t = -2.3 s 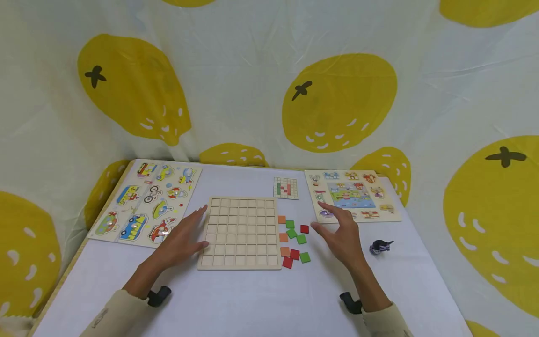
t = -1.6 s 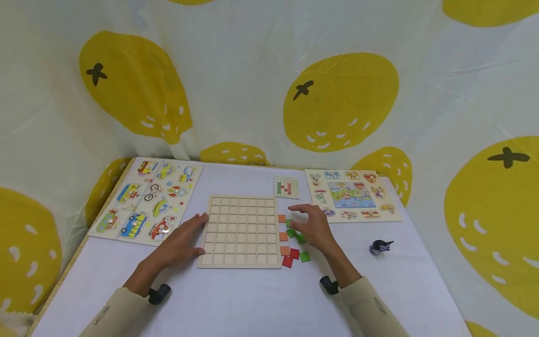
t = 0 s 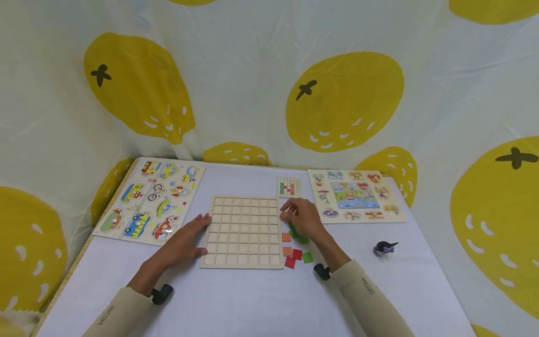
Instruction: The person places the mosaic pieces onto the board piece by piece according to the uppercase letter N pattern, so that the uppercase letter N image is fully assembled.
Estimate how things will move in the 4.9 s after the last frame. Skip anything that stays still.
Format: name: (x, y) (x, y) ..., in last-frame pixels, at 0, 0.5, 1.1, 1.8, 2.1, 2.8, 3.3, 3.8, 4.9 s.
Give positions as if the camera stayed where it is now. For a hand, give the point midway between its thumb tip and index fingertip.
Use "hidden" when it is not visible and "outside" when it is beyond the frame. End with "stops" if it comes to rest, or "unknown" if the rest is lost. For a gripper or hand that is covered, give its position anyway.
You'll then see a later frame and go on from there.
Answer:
orange square tile: (284, 216) (267, 217) (255, 219) stops
orange square tile: (286, 237) (286, 237) (286, 237) (286, 237) (286, 237) (287, 237) (287, 237) (288, 237) (267, 229)
right hand: (287, 214) (273, 215) (263, 217) (269, 215) (282, 221) (290, 239) (290, 239) (290, 238) (272, 227)

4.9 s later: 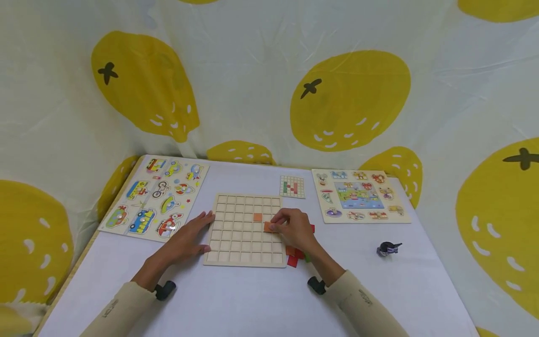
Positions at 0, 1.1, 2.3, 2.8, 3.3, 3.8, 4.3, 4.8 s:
orange square tile: (269, 227) (257, 226) stops
orange square tile: (290, 250) (290, 250) (290, 250) (290, 250) (291, 250) (281, 243) (266, 237) (257, 236)
right hand: (275, 226) (264, 226) (293, 245) (294, 250) (294, 250) (287, 242) (271, 236) (264, 235)

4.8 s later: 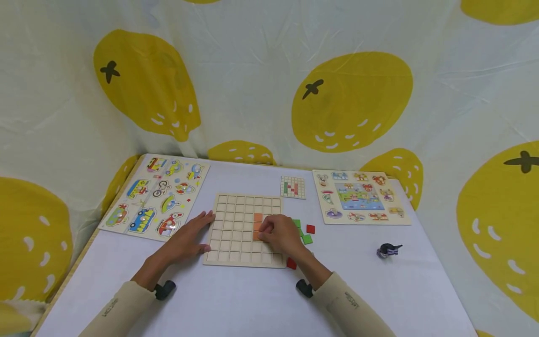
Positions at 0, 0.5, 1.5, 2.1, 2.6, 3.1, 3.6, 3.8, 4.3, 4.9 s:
red square tile: (291, 263) (291, 263) (291, 263) (292, 263) (292, 265) (285, 260) (267, 248) (261, 246) stops
right hand: (264, 236) (263, 236) (295, 262) (295, 266) (296, 266) (291, 257) (273, 247) (267, 245) stops

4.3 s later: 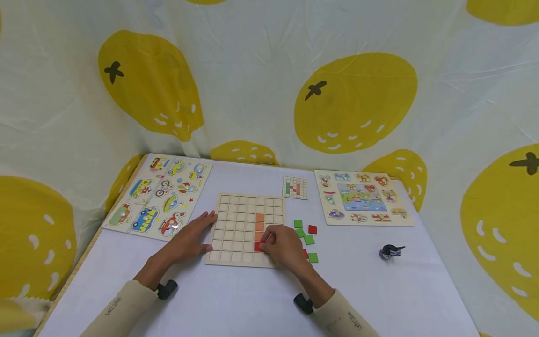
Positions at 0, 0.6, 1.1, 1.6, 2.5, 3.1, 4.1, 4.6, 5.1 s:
red square tile: (305, 254) (305, 254) (305, 254) (305, 254) (300, 258) (285, 253) (257, 239) (249, 235) (248, 235)
right hand: (266, 246) (266, 248) (286, 250) (306, 255) (304, 259) (292, 251) (264, 237) (256, 233) (255, 234)

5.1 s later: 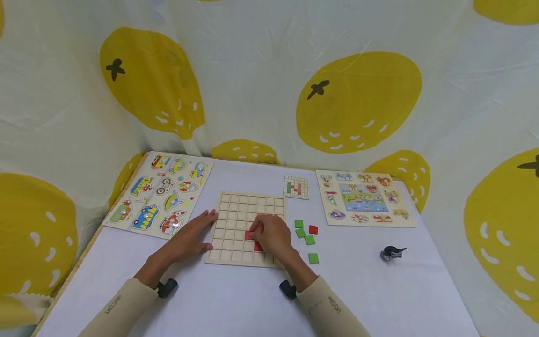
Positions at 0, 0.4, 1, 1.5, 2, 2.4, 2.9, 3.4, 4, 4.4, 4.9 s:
red square tile: (313, 229) (313, 229) (313, 229) (313, 229) (313, 230) (316, 231) (299, 227) (277, 227) (255, 227) (245, 226) (240, 225)
right hand: (255, 234) (260, 233) (289, 230) (313, 228) (320, 229) (322, 230) (307, 226) (285, 226) (263, 227) (252, 224) (247, 223)

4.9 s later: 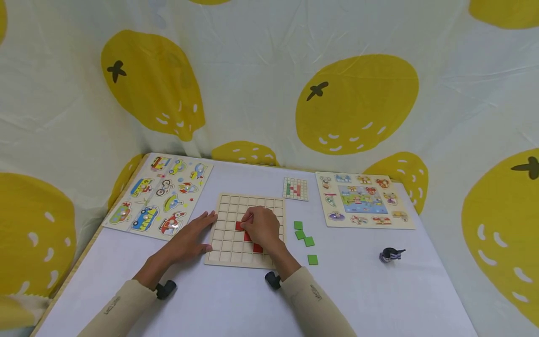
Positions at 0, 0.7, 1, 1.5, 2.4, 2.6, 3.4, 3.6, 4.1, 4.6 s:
green square tile: (298, 226) (298, 226) (298, 226) (298, 226) (296, 225) (287, 222) (253, 216) (247, 217) (235, 216) (231, 217)
right hand: (247, 224) (256, 222) (274, 221) (298, 221) (300, 224) (294, 220) (260, 215) (254, 214) (241, 214) (239, 215)

